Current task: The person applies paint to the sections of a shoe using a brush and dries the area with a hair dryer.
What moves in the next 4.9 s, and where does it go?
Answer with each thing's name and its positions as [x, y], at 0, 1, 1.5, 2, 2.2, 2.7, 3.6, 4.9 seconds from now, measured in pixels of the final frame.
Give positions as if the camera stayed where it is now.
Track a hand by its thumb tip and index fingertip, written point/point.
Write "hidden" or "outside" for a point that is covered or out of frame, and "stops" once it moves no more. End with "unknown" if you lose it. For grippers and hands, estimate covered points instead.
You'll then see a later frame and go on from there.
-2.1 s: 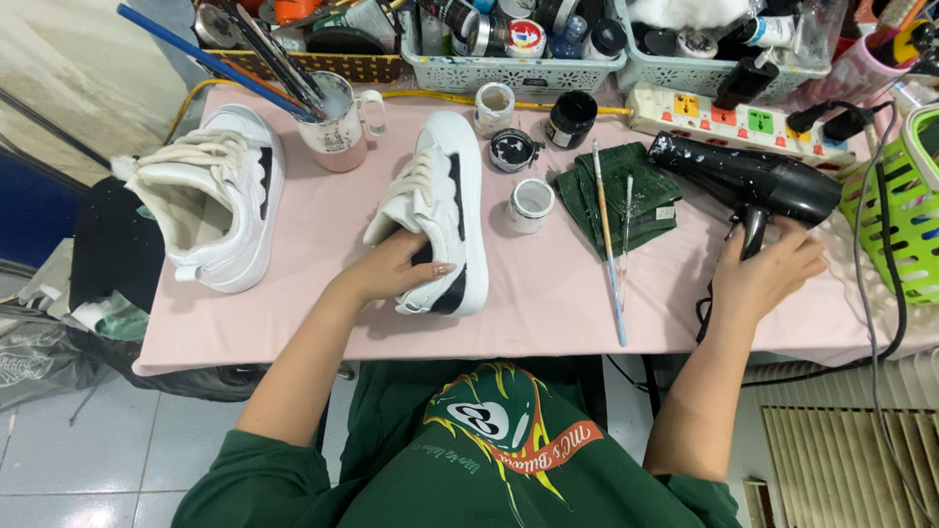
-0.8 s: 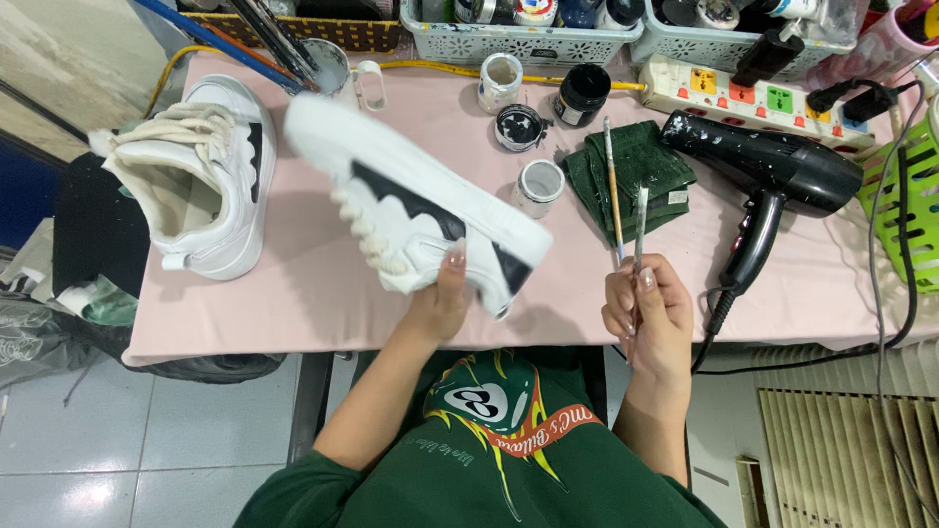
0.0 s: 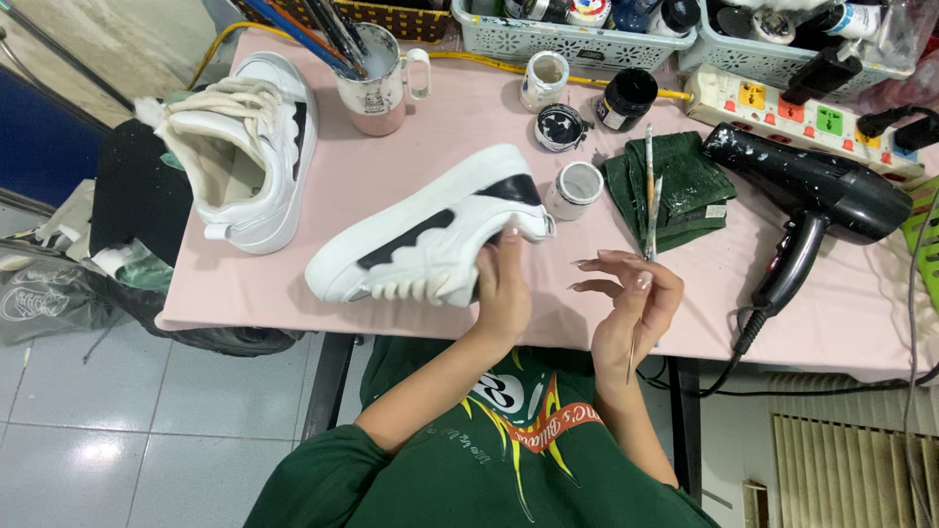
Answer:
white sneaker with black heel and side panels: [433, 232] [456, 245] [464, 225] [456, 250] [471, 237] [473, 167] [485, 123] [475, 151]
thin clear-handled paintbrush: [644, 279] [545, 275] [593, 261] [697, 252] [740, 240] [705, 202] [640, 222] [755, 150]
left hand: [519, 251]/[511, 222] [519, 180]/[496, 209] [429, 136]/[481, 124] [412, 204]/[407, 163] [458, 186]/[422, 140] [504, 101]/[460, 61] [507, 97]/[462, 43] [497, 97]/[458, 68]
right hand: [640, 281]/[639, 263] [472, 293]/[523, 296] [506, 289]/[535, 308] [760, 310]/[677, 256] [793, 261]/[758, 234] [690, 178]/[713, 175] [614, 182]/[635, 177] [743, 118]/[750, 140]

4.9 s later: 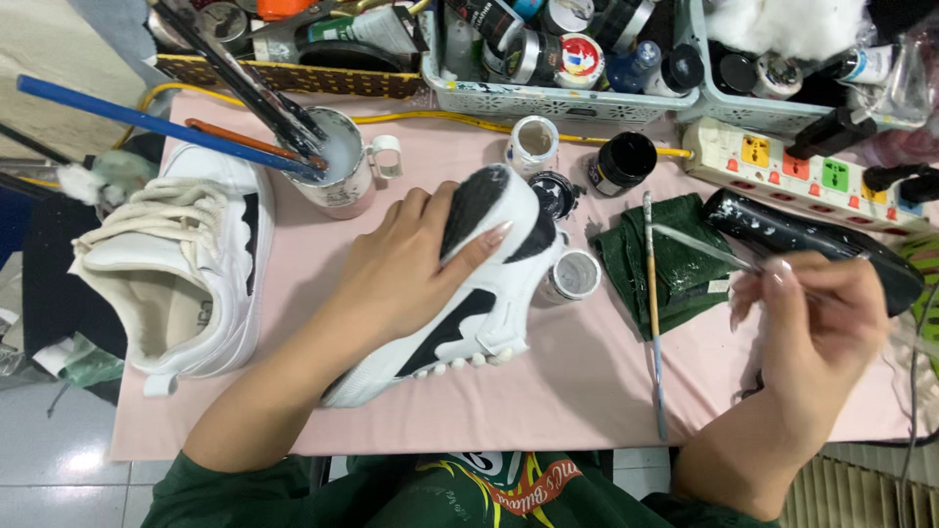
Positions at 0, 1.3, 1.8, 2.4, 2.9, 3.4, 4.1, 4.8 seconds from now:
thin clear-handled paintbrush: [785, 282] [714, 158] [739, 133] [623, 236] [627, 217] [617, 232] [630, 228] [697, 201]
left hand: [494, 241]/[444, 182] [481, 225]/[424, 177] stops
right hand: [780, 267]/[787, 293] [687, 147]/[698, 153] [697, 115]/[708, 131] [600, 235]/[610, 225] [608, 213]/[622, 205] [593, 232]/[600, 221] [605, 225]/[615, 217] [690, 189]/[693, 200]

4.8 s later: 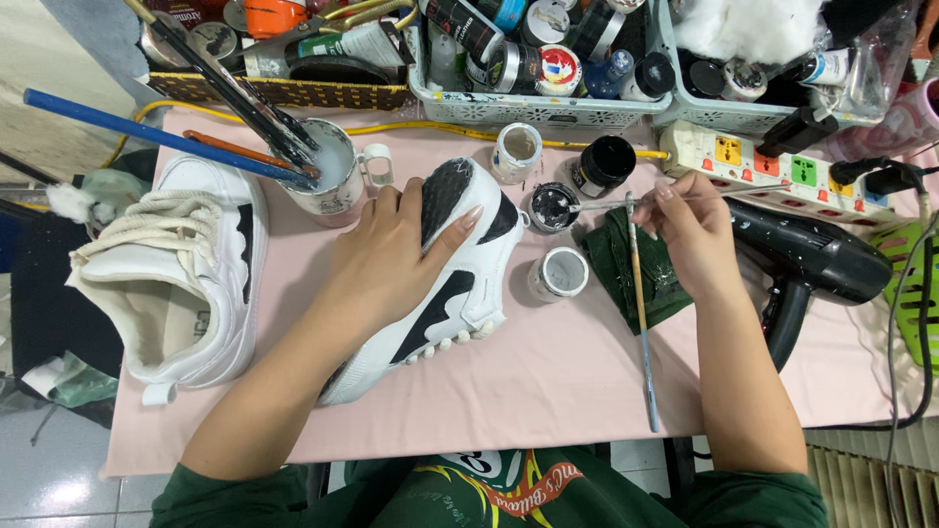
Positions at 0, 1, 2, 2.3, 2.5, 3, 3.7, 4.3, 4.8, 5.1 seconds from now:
white sneaker with black heel and side panels: [449, 285] [467, 275] stops
thin clear-handled paintbrush: [672, 198] [655, 359] [633, 360] [631, 361] [633, 359] [632, 361] [633, 359] [633, 358] [646, 356] [646, 359]
left hand: [468, 224]/[408, 182] [483, 241]/[429, 176] [485, 243]/[428, 176] stops
right hand: [665, 187]/[669, 197] [625, 330]/[655, 335] [604, 330]/[632, 338] [603, 333]/[629, 338] [603, 330]/[627, 338] [601, 332]/[625, 342] [599, 332]/[625, 341] [601, 329]/[627, 339] [614, 325]/[636, 333] [610, 328]/[634, 335]

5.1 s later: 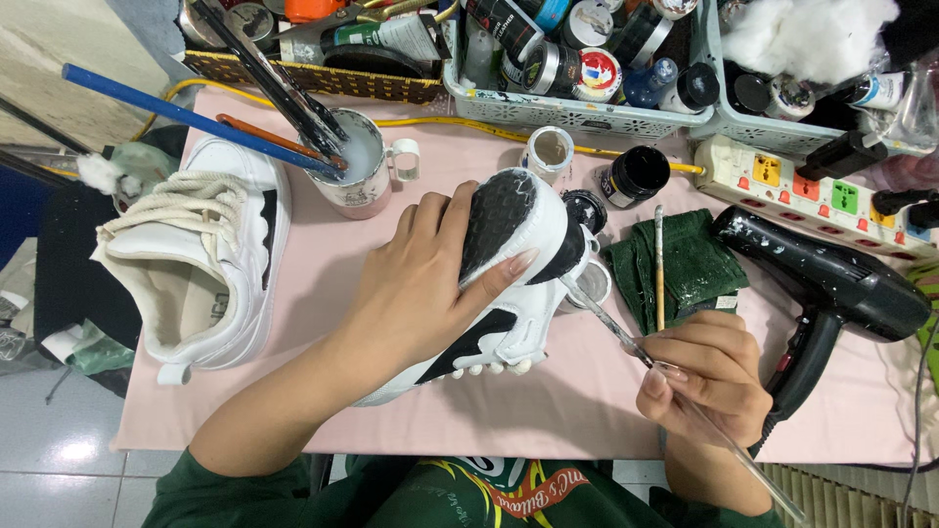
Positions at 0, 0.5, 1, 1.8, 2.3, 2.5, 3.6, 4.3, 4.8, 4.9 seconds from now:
white sneaker with black heel and side panels: [496, 293] [495, 293] [494, 297] [487, 300] [486, 301] [487, 301] [486, 299] [490, 303] [524, 306] [525, 314]
thin clear-handled paintbrush: [682, 396] [676, 400] [708, 379] [696, 411] [664, 409] [661, 409] [690, 404] [735, 399] [901, 333] [903, 340]
left hand: [518, 269]/[464, 184] [520, 269]/[466, 184] [520, 271]/[470, 185] [513, 252]/[459, 189] [514, 254]/[456, 187] [514, 254]/[456, 186] [516, 257]/[460, 186] [520, 263]/[467, 184] [494, 307]/[489, 189] [481, 336]/[480, 195]
right hand: [645, 359]/[670, 369] [645, 363]/[669, 374] [683, 346]/[724, 351] [685, 371]/[684, 376] [635, 353]/[652, 385] [627, 352]/[645, 377] [657, 341]/[674, 375] [698, 340]/[716, 358] outside/[919, 364] outside/[915, 383]

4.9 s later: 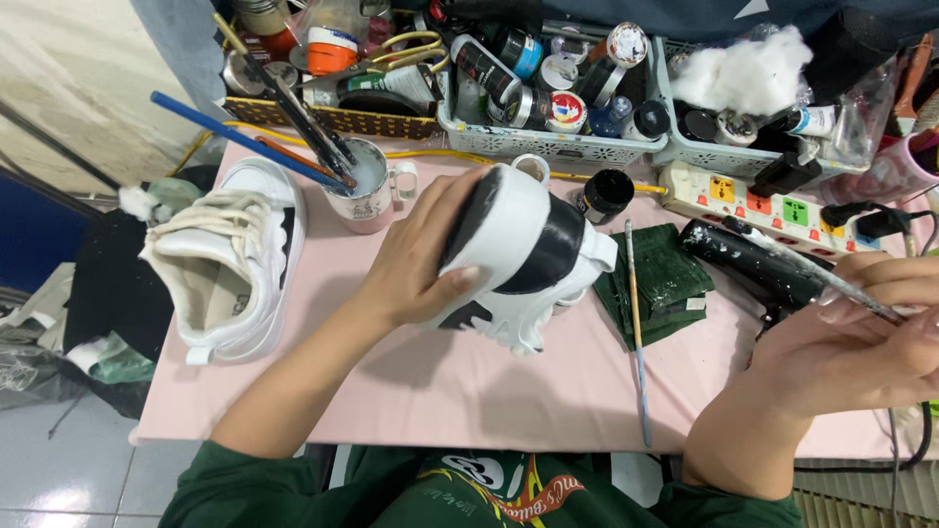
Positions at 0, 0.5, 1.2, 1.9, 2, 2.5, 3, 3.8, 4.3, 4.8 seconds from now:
white sneaker with black heel and side panels: [516, 261] [520, 284] [510, 304] [508, 307] [509, 306] [507, 312] [507, 313] [508, 314] [507, 317] [495, 301]
thin clear-handled paintbrush: [839, 285] [723, 465] [686, 527] [738, 498] [734, 496] [716, 482] [716, 488] [718, 512] [795, 453] [697, 394]
left hand: [479, 273]/[477, 167] [481, 358]/[460, 233] [485, 368]/[464, 264] [470, 362]/[459, 270] [472, 356]/[460, 270] [469, 356]/[461, 274] [476, 348]/[463, 277] [477, 342]/[466, 282] [475, 321]/[458, 293] [453, 318]/[448, 322]
right hand: [935, 320]/[854, 323] [738, 486]/[787, 478] [648, 475]/[658, 482] [718, 459]/[739, 459] [703, 458]/[728, 458] [688, 444]/[713, 445] [683, 451]/[711, 449] [679, 471]/[712, 465] [815, 470]/[814, 434] [658, 388]/[682, 384]

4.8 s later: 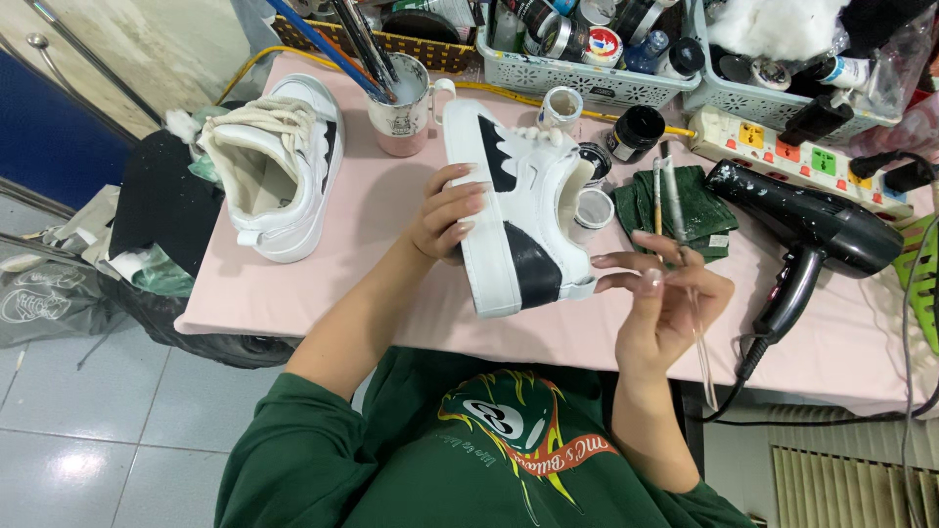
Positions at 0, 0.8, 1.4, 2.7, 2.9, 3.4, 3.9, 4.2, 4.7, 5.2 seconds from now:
white sneaker with black heel and side panels: [514, 210] [521, 201] [513, 200] [542, 191] [535, 182] [522, 129] [520, 155] [503, 182] [520, 182] [523, 177]
thin clear-handled paintbrush: [688, 276] [712, 253] [670, 250] [660, 233] [653, 201] [632, 55] [607, 72] [586, 158] [721, 185] [727, 239]
left hand: [475, 230]/[472, 223] [500, 239]/[501, 239] [502, 259]/[498, 266] [520, 222]/[491, 209] [523, 212]/[477, 193] [559, 184]/[453, 144] [433, 217]/[501, 191] [450, 179]/[511, 162] [471, 180]/[543, 175] [458, 175]/[507, 162]
right hand: [655, 271]/[676, 271] [698, 253]/[706, 252] [625, 254]/[657, 276] [621, 228]/[642, 260] [610, 206]/[637, 234] [571, 72]/[627, 90] [550, 94]/[613, 98] [513, 170]/[582, 169] [695, 173]/[685, 211] [811, 250]/[735, 243]

